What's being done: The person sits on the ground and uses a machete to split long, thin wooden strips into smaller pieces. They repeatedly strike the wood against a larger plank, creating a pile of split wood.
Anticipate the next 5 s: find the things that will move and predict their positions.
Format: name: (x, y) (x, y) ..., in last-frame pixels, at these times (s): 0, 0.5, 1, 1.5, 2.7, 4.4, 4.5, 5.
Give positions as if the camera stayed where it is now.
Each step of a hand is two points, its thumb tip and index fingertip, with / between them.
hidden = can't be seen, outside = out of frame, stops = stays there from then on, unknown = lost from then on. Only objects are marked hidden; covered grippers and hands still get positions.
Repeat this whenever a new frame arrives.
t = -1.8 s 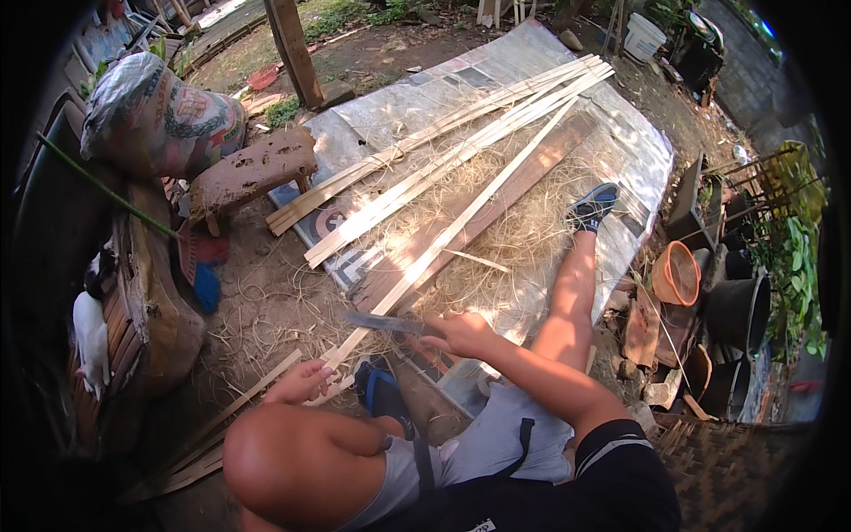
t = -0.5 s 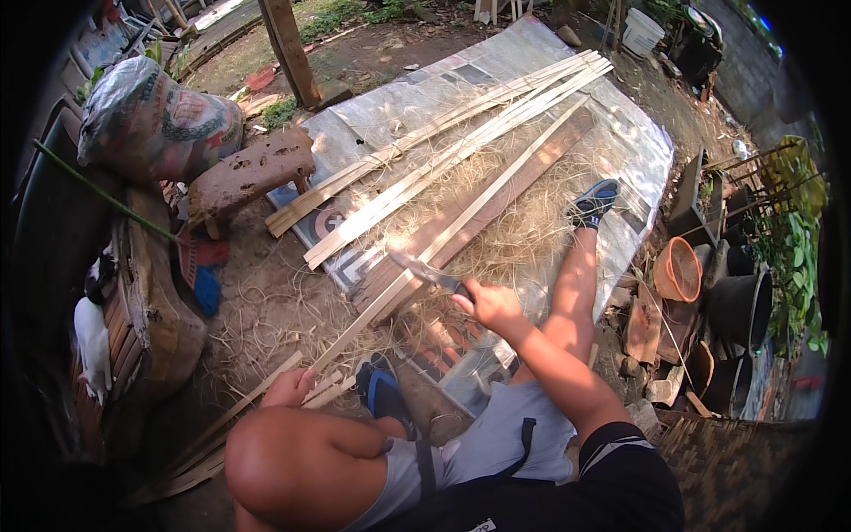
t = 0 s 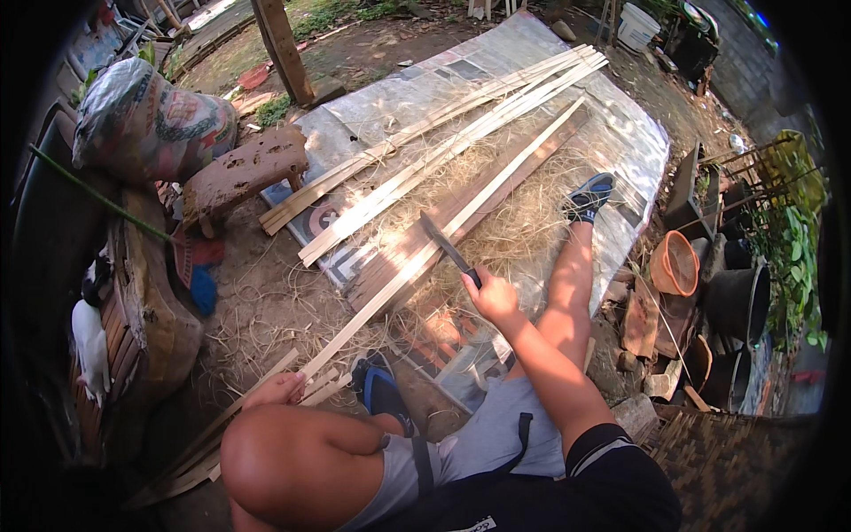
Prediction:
machete with dark handle: (452, 253) (443, 260) (408, 288) (485, 229) (443, 247) (406, 305) (462, 244) (434, 263)
long thin pale wooden strip: (414, 266) (422, 269) (404, 264) (397, 273) (372, 299) (367, 313) (364, 316) (357, 321)
left hand: (303, 373)/(304, 392) (335, 357)/(324, 358) (325, 351)/(314, 357) (309, 364)/(301, 371) (313, 370)/(303, 378) (317, 377)/(306, 379) (309, 379)/(299, 382) (307, 372)/(308, 392)
right hand: (455, 287)/(469, 283) (453, 295)/(467, 287) (435, 315)/(447, 307) (482, 266)/(496, 264) (460, 277)/(472, 271) (444, 305)/(455, 292) (474, 278)/(486, 269) (441, 301)/(452, 288)

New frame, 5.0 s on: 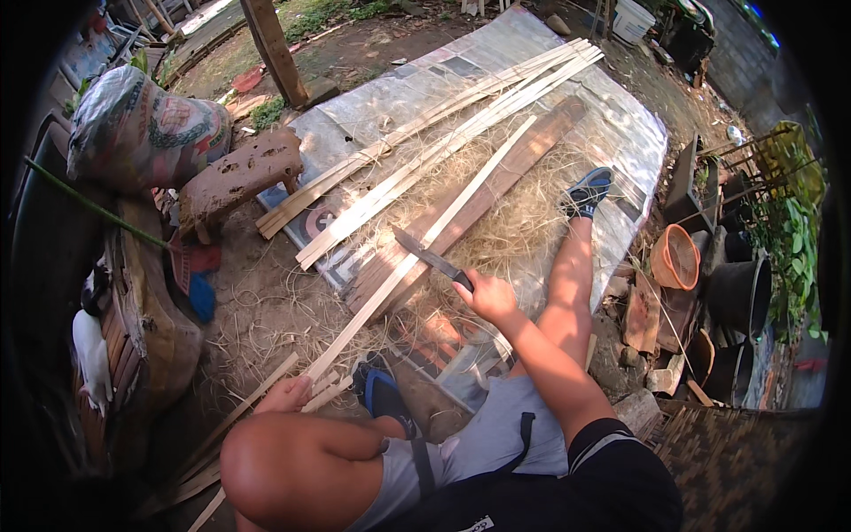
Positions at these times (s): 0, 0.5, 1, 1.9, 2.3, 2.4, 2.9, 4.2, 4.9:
machete with dark handle: (436, 262) (398, 306) (429, 266) (437, 245) (425, 263) (378, 336) (374, 338) (420, 266) (453, 248)
long thin pale wooden strip: (359, 322) (350, 333) (362, 321) (349, 328) (342, 342) (346, 342) (346, 331) (332, 350) (333, 346)
left hand: (310, 373)/(312, 394) (314, 387)/(315, 401) (339, 361)/(325, 367) (311, 376)/(305, 387) (315, 379)/(315, 397) (318, 373)/(319, 393) (340, 349)/(329, 353) (304, 383)/(305, 401) (325, 362)/(314, 369)
right hand: (443, 300)/(455, 287) (445, 302)/(457, 288) (450, 296)/(463, 281) (442, 278)/(454, 268) (444, 294)/(457, 287) (426, 327)/(435, 311) (417, 345)/(423, 324) (440, 298)/(450, 282) (467, 280)/(478, 266)

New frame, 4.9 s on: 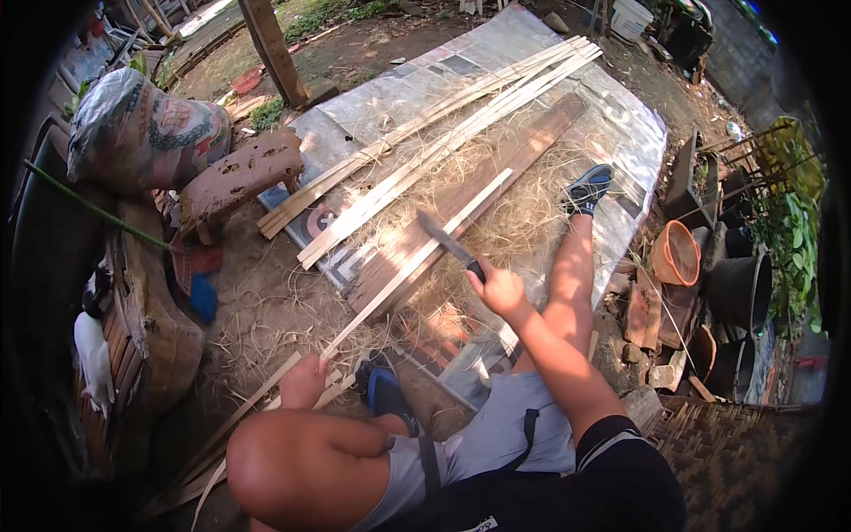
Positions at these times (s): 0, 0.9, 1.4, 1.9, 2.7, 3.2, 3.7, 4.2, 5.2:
machete with dark handle: (452, 246) (375, 346) (457, 246) (446, 253) (406, 299) (418, 269) (407, 295) (371, 330) (421, 284)
long thin pale wooden strip: (334, 346) (324, 356) (310, 375) (302, 383) (323, 353) (319, 367) (323, 359) (318, 363) (289, 394)
left hand: (327, 362)/(316, 369) (315, 357)/(316, 383) (290, 387)/(296, 410) (293, 412)/(296, 422) (327, 354)/(317, 361) (329, 354)/(331, 381) (343, 346)/(333, 350) (339, 341)/(335, 351) (293, 387)/(295, 408)
right hand: (467, 278)/(478, 264) (415, 345)/(423, 327) (462, 276)/(474, 269) (468, 277)/(478, 267) (442, 304)/(455, 289) (430, 307)/(437, 290) (434, 317)/(445, 300) (410, 337)/(418, 319) (449, 308)/(458, 292)

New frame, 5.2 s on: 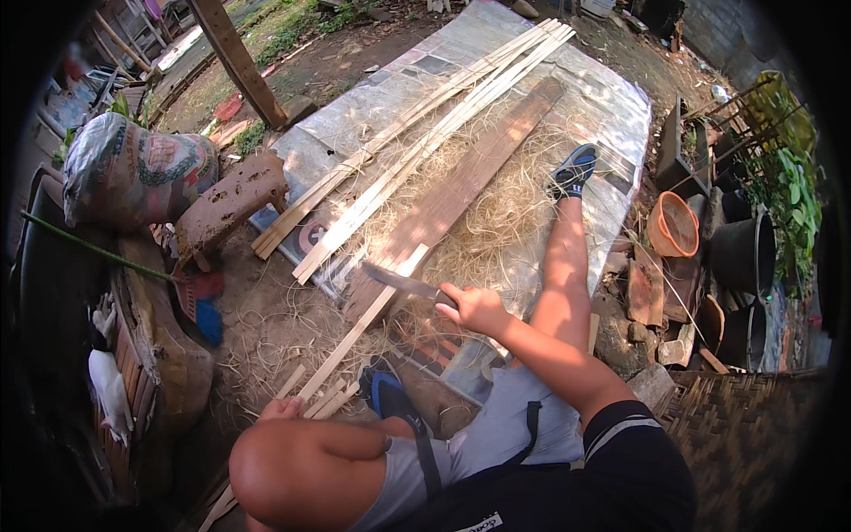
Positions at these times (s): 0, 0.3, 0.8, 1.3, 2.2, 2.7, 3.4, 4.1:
machete with dark handle: (412, 286) (416, 277) (466, 229) (430, 266) (469, 245) stops
long thin pale wooden strip: (295, 406) (296, 395) (321, 362) (317, 370) (280, 419) (291, 380) (263, 452) hidden
left hand: (299, 398)/(302, 419) (313, 375)/(309, 379) (346, 336)/(337, 344) (342, 335)/(345, 362) (293, 371)/(306, 380) (323, 345)/(318, 355) (280, 421)/(274, 424) (309, 274)/(302, 274)
right hand: (443, 307)/(450, 290) (440, 303)/(449, 286) (466, 266)/(477, 259) (447, 293)/(462, 282) (484, 273)/(491, 263) (484, 273)/(490, 263) (481, 275)/(488, 261) (481, 281)/(487, 268)

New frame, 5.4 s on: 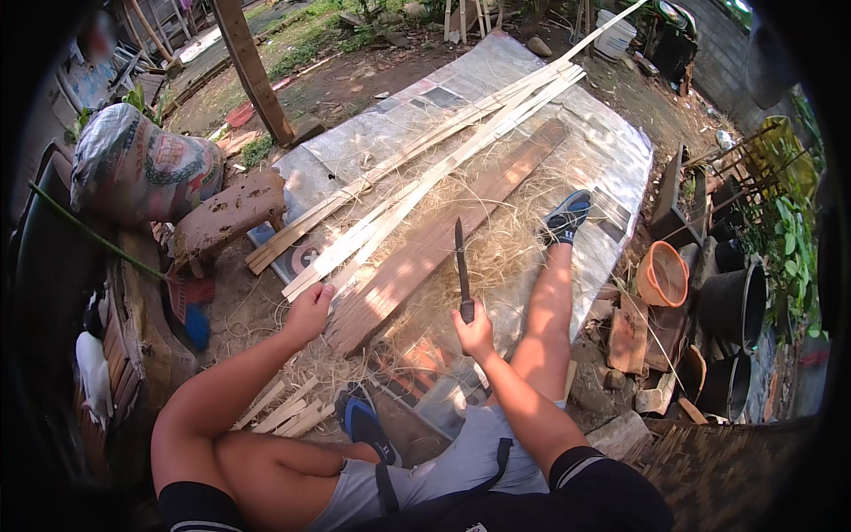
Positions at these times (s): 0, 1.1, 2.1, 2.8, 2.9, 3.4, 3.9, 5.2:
machete with dark handle: (463, 270) (406, 306) (350, 407) (367, 353) (362, 349) (394, 323) (367, 348) (337, 389)
long thin pale wooden strip: (459, 157) (448, 253) (447, 254) (442, 253) (441, 253) (441, 255) (442, 255) (430, 253)
left hand: (330, 288)/(326, 303) (445, 264)/(440, 258) (457, 255)/(444, 259) (451, 255)/(433, 258) (452, 256)/(434, 259) (452, 255)/(433, 257) stops
right hand: (453, 312)/(468, 299) (406, 368)/(408, 353) (389, 421)/(384, 406) (383, 395)/(381, 385) (383, 397)/(381, 386) (384, 405)/(382, 393) (382, 403)/(379, 394) (370, 411)/(375, 399)

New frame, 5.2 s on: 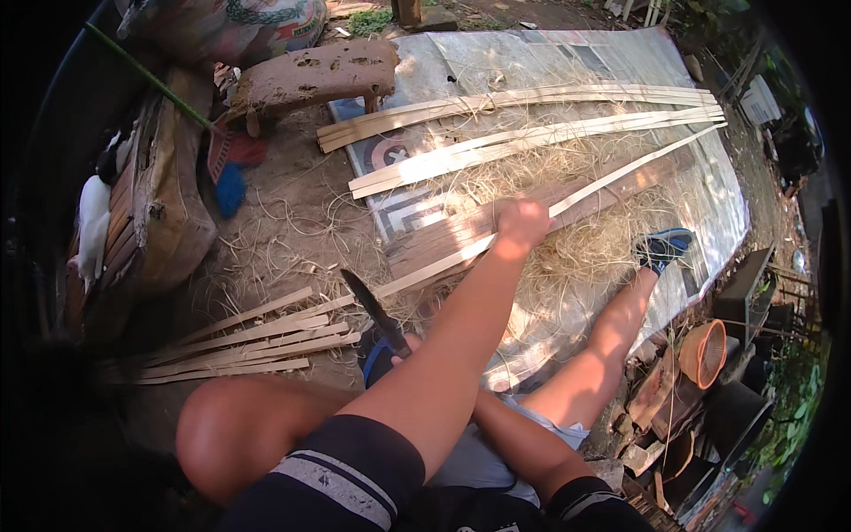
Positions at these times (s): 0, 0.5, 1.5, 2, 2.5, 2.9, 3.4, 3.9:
machete with dark handle: (379, 314) (362, 342) (466, 306) (467, 262) (574, 245) (493, 261) (559, 239) (472, 263)
long thin pale wooden strip: (543, 215) (546, 217) (571, 211) (578, 206) (563, 225) (542, 220) (535, 226) (525, 220)
left hand: (561, 224)/(541, 222) (557, 214)/(545, 214) (546, 214)/(536, 196) (391, 272)/(387, 289) (365, 299)/(354, 305) (360, 304)/(348, 307) (353, 306)/(349, 321) (351, 297)/(348, 314)
right hand: (406, 354)/(414, 341) (405, 367)/(411, 347) (459, 324)/(469, 300) (486, 308)/(505, 299) (557, 279)/(571, 281) (512, 297)/(529, 288) (545, 277)/(558, 278) (488, 307)/(502, 299)

